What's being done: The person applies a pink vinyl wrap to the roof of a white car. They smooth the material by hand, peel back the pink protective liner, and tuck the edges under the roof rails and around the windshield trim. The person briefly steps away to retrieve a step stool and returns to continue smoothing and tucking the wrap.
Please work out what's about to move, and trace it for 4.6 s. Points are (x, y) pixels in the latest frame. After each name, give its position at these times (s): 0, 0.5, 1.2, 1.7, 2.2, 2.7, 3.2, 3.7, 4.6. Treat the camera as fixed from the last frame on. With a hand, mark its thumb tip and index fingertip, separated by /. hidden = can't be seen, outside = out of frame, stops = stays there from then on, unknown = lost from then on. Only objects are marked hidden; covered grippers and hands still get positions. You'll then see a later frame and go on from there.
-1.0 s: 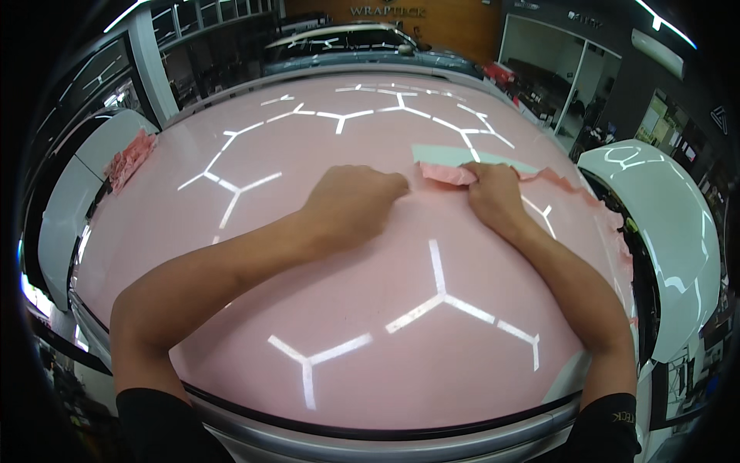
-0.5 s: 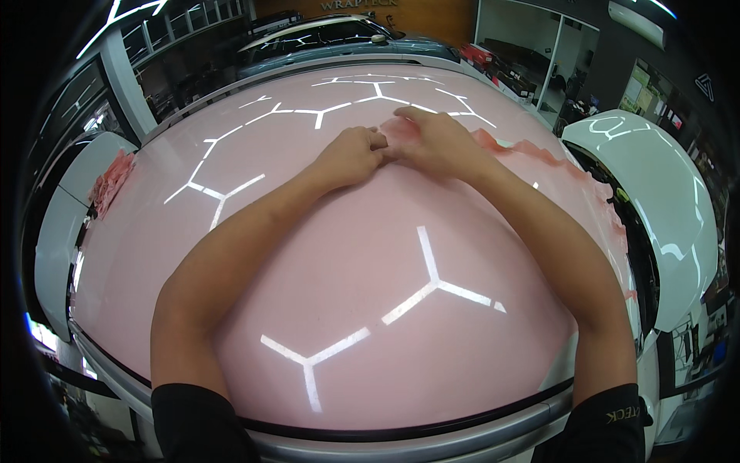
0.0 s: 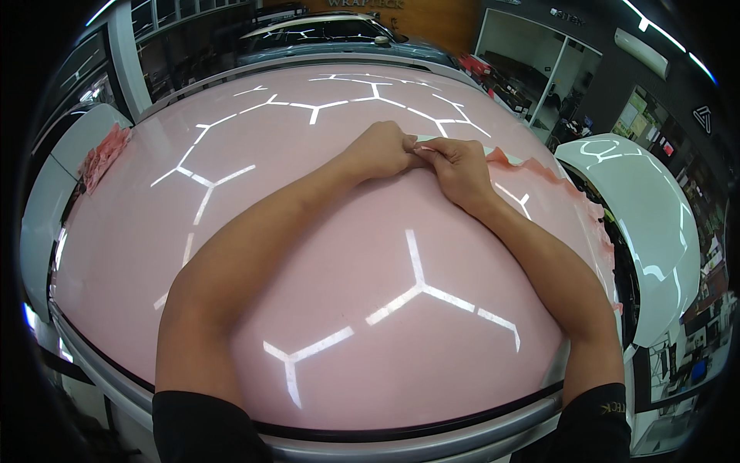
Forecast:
pink vinyl wrap strip: (423, 149) (442, 161) (439, 149) (429, 141) (416, 141) (420, 146) (425, 151) (430, 156) (432, 153)
left hand: (415, 159)/(419, 151) (425, 169)/(420, 170) (431, 154)/(423, 146) (432, 127)/(420, 144) (420, 130)/(397, 137) (436, 115)/(414, 126) (440, 119)/(417, 134) (433, 145)/(424, 150) (432, 152)/(427, 153)
right hand: (428, 147)/(422, 143) (444, 155)/(439, 156) (442, 140)/(439, 117) (436, 153)/(430, 147) (433, 147)/(427, 146) (447, 146)/(443, 145) (457, 154)/(450, 153) (450, 166)/(438, 157) (441, 166)/(438, 142)

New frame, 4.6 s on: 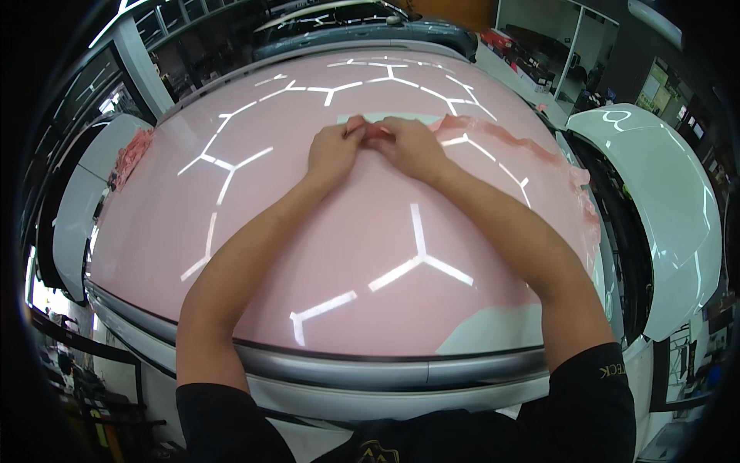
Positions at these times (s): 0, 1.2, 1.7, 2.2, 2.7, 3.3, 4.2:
pink vinyl wrap strip: (368, 130) (375, 131) (384, 141) (388, 132) (379, 126) (381, 123) (459, 133)
left hand: (363, 129)/(366, 130) (371, 126)/(370, 134) (379, 139)/(381, 147) (381, 124)/(374, 142) (375, 92)/(367, 75) (448, 127)/(441, 124) (452, 132)/(458, 128)
right hand: (376, 140)/(375, 120) (381, 135)/(377, 135) (392, 148)/(390, 147) (387, 140)/(387, 137) (428, 135)/(422, 90) (467, 138)/(460, 128) (475, 132)/(468, 130)

